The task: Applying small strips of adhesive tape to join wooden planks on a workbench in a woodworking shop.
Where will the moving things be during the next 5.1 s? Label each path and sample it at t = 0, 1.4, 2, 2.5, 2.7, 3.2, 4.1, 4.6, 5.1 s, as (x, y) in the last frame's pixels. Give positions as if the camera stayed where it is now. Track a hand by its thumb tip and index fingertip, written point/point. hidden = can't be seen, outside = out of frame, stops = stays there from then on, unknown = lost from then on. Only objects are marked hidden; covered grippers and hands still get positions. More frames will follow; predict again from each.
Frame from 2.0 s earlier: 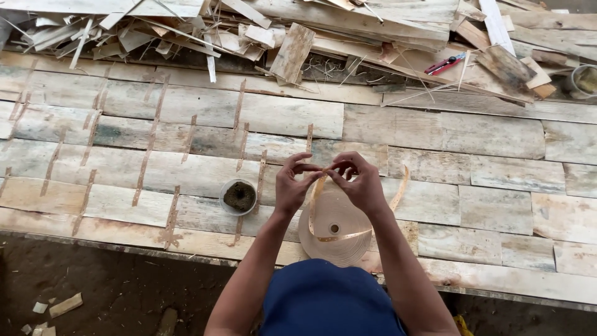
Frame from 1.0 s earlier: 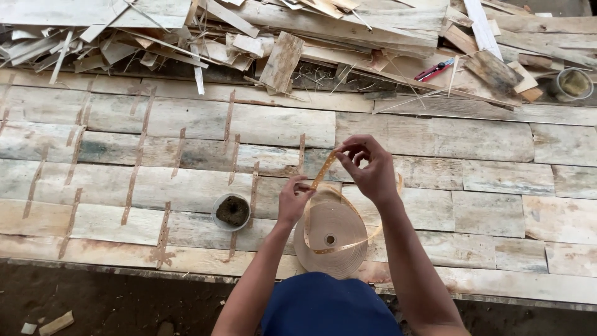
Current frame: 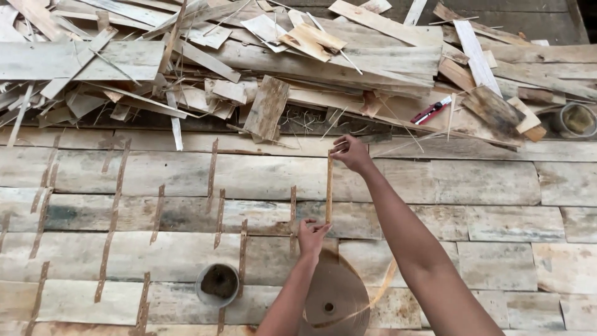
left hand: (331, 225)/(317, 222) (333, 214)/(320, 214) (332, 214)/(320, 214) (332, 213)/(320, 213) (331, 212)/(320, 213) (330, 215)/(318, 215) (319, 211)/(319, 218) (315, 190)/(321, 174) (314, 194)/(320, 178)
right hand: (330, 159)/(333, 144) (327, 153)/(328, 145) (326, 154)/(325, 143) (325, 154)/(327, 141) (324, 154)/(329, 144) (324, 149)/(331, 144) (329, 145)/(333, 144) (335, 196)/(335, 196) (339, 184)/(337, 182)

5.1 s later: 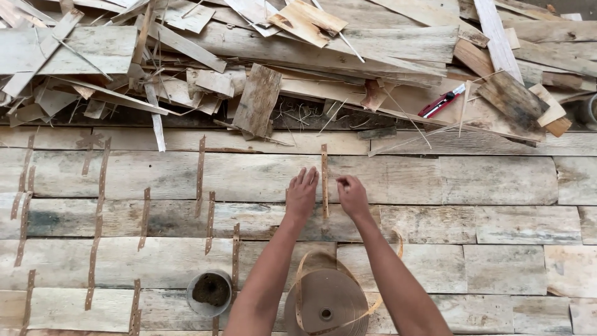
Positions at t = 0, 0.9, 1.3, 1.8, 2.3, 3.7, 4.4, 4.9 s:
left hand: (310, 193)/(317, 175) (310, 190)/(318, 175) (310, 190)/(318, 175) (310, 191)/(317, 175) (310, 191)/(317, 174) (321, 201)/(317, 175) stops
right hand: (337, 184)/(335, 181) (333, 181)/(320, 164) (333, 173)/(320, 156) (336, 193)/(321, 178) (336, 202)/(320, 184) (336, 234)/(322, 210) (322, 208)/(320, 191) (317, 179)/(318, 163)

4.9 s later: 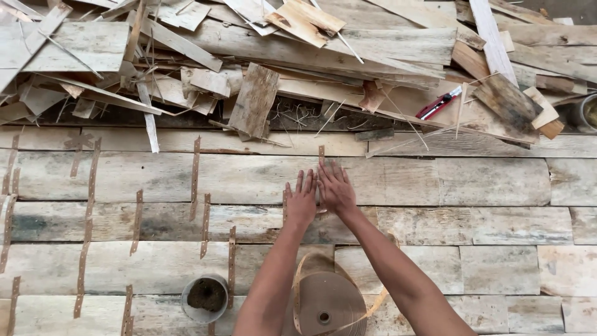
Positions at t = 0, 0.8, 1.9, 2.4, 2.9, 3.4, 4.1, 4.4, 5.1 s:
large roll of brown paper tape: (324, 316) (324, 316) (327, 315) (327, 315) (351, 319) (422, 320) stops
plastic cup with dark sponge: (205, 298) (205, 298) (207, 300) (213, 298) (236, 301) (288, 307) (301, 308) stops
left hand: (322, 207)/(316, 175) (318, 208)/(316, 177) (239, 304)/(231, 292) (231, 312)/(202, 281) (248, 319)/(230, 283) (301, 327)/(284, 290) (317, 325)/(296, 293) stops
right hand: (317, 182)/(318, 166) (316, 201)/(317, 185) outside/(320, 321) outside/(312, 318) outside/(339, 316) outside/(416, 314) (449, 290)/(453, 287) (471, 295)/(468, 294) (482, 290)/(475, 285)

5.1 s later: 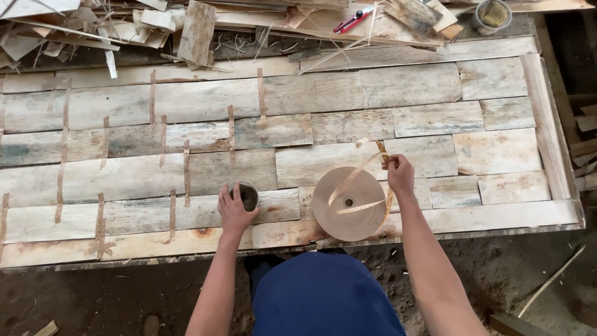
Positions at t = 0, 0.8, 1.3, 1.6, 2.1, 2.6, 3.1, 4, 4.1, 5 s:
plastic cup with dark sponge: (243, 198) (242, 196) (229, 198) stops
left hand: (259, 210)/(237, 182) (253, 209)/(235, 179) (246, 196)/(257, 188) (245, 200)/(249, 214) (225, 213)/(236, 216) (220, 188)/(215, 168) (220, 173)/(207, 154) (212, 163)/(194, 145) (212, 161)/(193, 143) (203, 169)/(184, 156)
right hand: (390, 160)/(386, 160) (396, 147)/(397, 147) (346, 145)/(344, 141) (287, 167)/(281, 164) (246, 186)/(250, 185) (229, 181)/(236, 173) (231, 173)/(236, 170) (231, 136)/(237, 133) (215, 150)/(219, 153) (221, 177)/(224, 174)

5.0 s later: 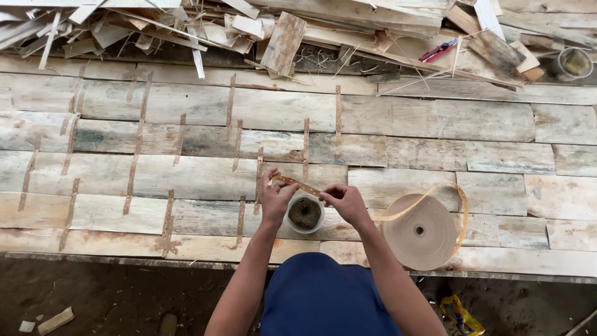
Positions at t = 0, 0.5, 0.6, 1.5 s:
right hand: (319, 196)/(320, 193) (323, 197)/(325, 193) (325, 199)/(326, 194) (328, 200)/(330, 204)

